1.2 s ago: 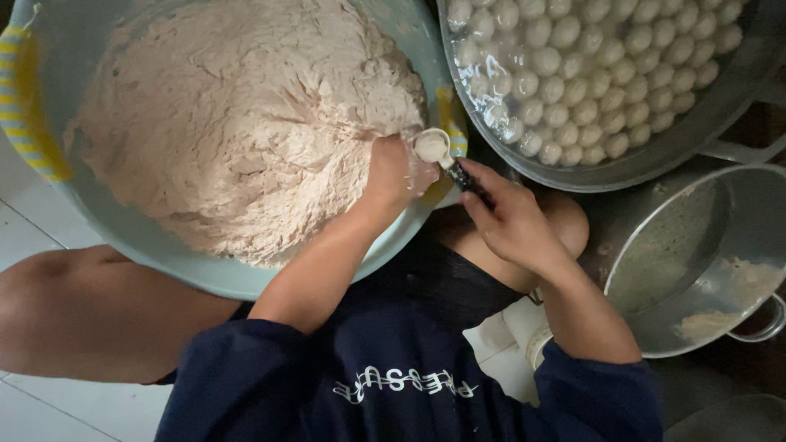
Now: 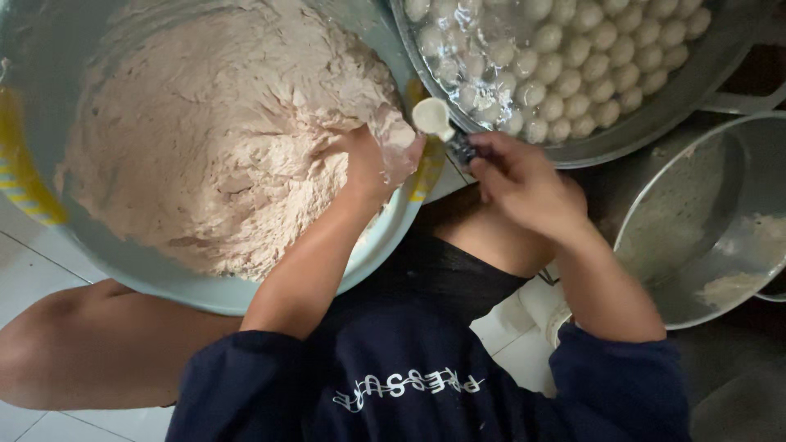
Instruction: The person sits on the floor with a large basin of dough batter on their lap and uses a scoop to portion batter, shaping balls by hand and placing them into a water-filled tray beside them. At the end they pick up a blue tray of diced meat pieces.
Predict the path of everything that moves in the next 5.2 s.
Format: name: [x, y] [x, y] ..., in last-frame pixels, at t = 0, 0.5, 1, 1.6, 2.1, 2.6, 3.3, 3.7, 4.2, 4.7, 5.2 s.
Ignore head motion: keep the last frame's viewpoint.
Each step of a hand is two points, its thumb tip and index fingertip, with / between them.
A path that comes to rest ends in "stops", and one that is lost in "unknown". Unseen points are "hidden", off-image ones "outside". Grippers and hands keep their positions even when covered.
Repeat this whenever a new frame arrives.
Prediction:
white scoop with black handle: [446, 131] [460, 116] [456, 127] [485, 97] [461, 129] [453, 111] outside [516, 38] [458, 143] [11, 403] [181, 193]
left hand: [421, 126]/[397, 113] [406, 133]/[383, 118] [414, 128]/[399, 123] [409, 136]/[386, 136] [419, 133]/[402, 132] [415, 147]/[391, 150] [322, 184]/[304, 203] [367, 141]/[353, 110] [357, 183]/[327, 178] [328, 195]/[299, 185] [325, 183]/[299, 169]
right hand: [478, 164]/[471, 136] [487, 154]/[479, 122] [484, 155]/[481, 120] [498, 136]/[500, 96] [483, 161]/[483, 124] [480, 148]/[471, 115] [564, 35]/[570, 10] [519, 77]/[532, 41] [518, 207]/[504, 152] outside/[156, 414] [342, 280]/[291, 220]

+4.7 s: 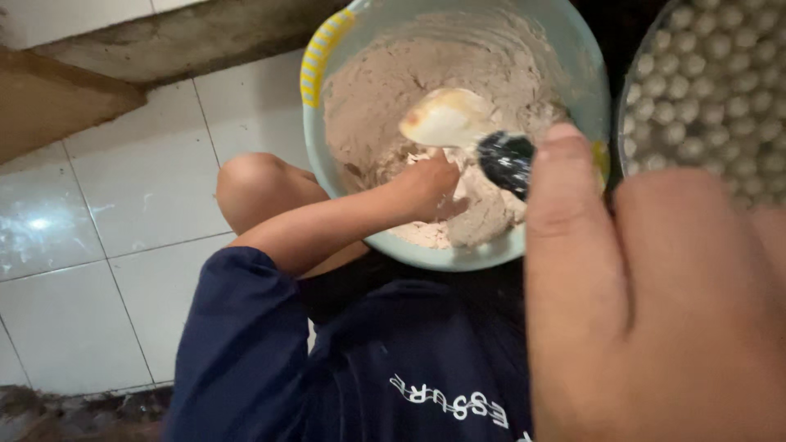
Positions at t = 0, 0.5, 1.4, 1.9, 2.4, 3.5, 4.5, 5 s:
white scoop with black handle: [481, 141] [538, 111] [504, 211] [498, 217] [535, 209] [545, 211] [551, 226] [584, 194]
left hand: [462, 208]/[439, 191] [456, 202]/[438, 183] [438, 204]/[419, 187] [442, 213]/[428, 203] [503, 157]/[495, 120] [494, 146]/[467, 145] outside [164, 25]/[179, 31]
right hand: [586, 226]/[597, 172] [613, 206]/[620, 149] [504, 227]/[510, 205] [499, 237]/[507, 214] [528, 231]/[538, 213] [534, 231]/[542, 218] [536, 244]/[543, 234] [555, 197]/[555, 192]

